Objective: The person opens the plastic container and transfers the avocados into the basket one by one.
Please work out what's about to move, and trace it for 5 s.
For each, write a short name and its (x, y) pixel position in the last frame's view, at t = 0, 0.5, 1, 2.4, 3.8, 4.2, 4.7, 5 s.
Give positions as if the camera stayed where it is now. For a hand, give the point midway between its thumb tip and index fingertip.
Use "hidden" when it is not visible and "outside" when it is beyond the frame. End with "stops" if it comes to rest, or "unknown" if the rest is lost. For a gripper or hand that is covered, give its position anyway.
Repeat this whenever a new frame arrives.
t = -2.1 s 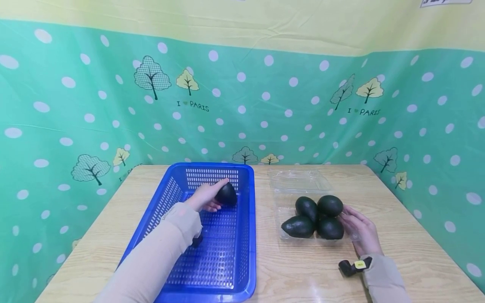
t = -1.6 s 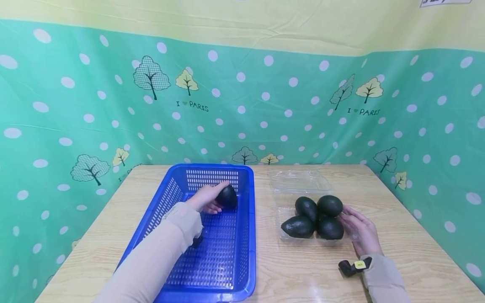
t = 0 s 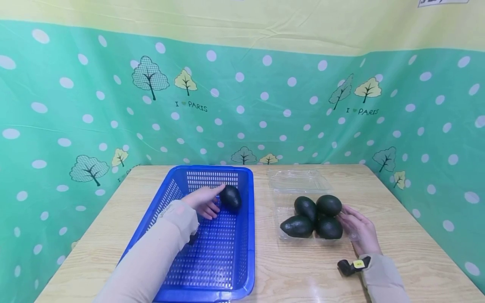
left hand: (217, 195) (218, 185) (223, 180) (250, 175) (273, 172) (282, 176) (293, 177) (298, 179)

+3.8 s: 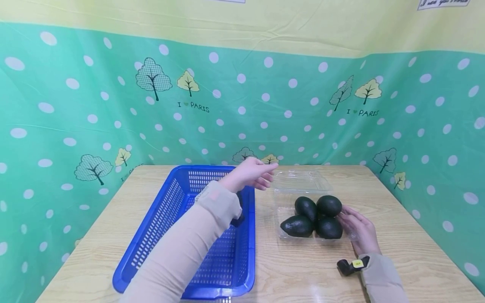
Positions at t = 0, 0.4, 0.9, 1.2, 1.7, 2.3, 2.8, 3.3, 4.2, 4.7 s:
left hand: (274, 171) (283, 176) (293, 177) (298, 178) (304, 184) (308, 196) (307, 206) (304, 219) (305, 226) (303, 229)

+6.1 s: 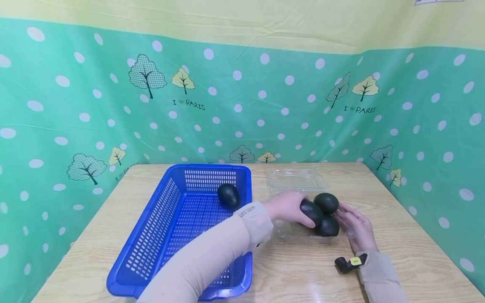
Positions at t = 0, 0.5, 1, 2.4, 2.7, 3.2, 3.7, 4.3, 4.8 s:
dark green avocado: (307, 211) (311, 202) (313, 198) (295, 180) (287, 180) (273, 181) (264, 182) (259, 190) (249, 199)
left hand: (310, 219) (315, 206) (318, 201) (298, 179) (290, 180) (276, 180) (268, 182) (263, 194) (252, 203)

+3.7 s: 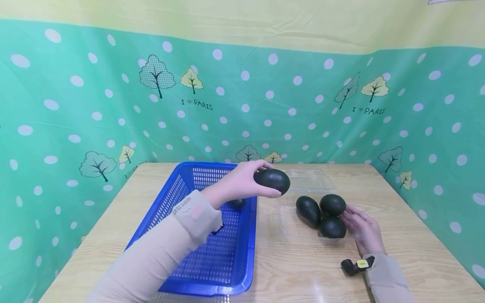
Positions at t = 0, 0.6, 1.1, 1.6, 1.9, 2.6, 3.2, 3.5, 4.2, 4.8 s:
dark green avocado: (271, 182) (266, 190) (256, 199) (244, 206) (239, 209) (234, 215) (230, 226) (229, 230) (229, 240) (228, 242)
left hand: (275, 182) (270, 193) (259, 202) (246, 211) (241, 214) (235, 219) (229, 231) (228, 234) (227, 246) (226, 248)

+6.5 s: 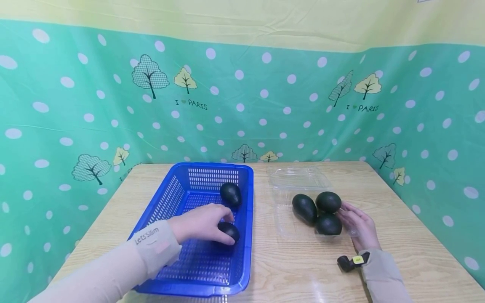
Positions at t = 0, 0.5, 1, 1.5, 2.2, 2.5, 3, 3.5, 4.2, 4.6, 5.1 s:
left hand: (231, 234) (237, 227) (244, 222) (253, 217) (270, 211) (275, 209) (281, 202) (290, 195) (298, 185) (303, 182) (313, 184)

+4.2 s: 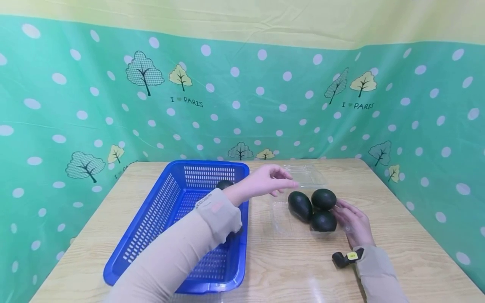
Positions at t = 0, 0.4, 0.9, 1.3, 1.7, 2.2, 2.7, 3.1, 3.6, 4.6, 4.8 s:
left hand: (293, 183) (298, 179) (308, 181) (316, 182) (316, 182) (318, 184) (316, 187) (317, 190) (316, 197) (306, 207) (303, 209)

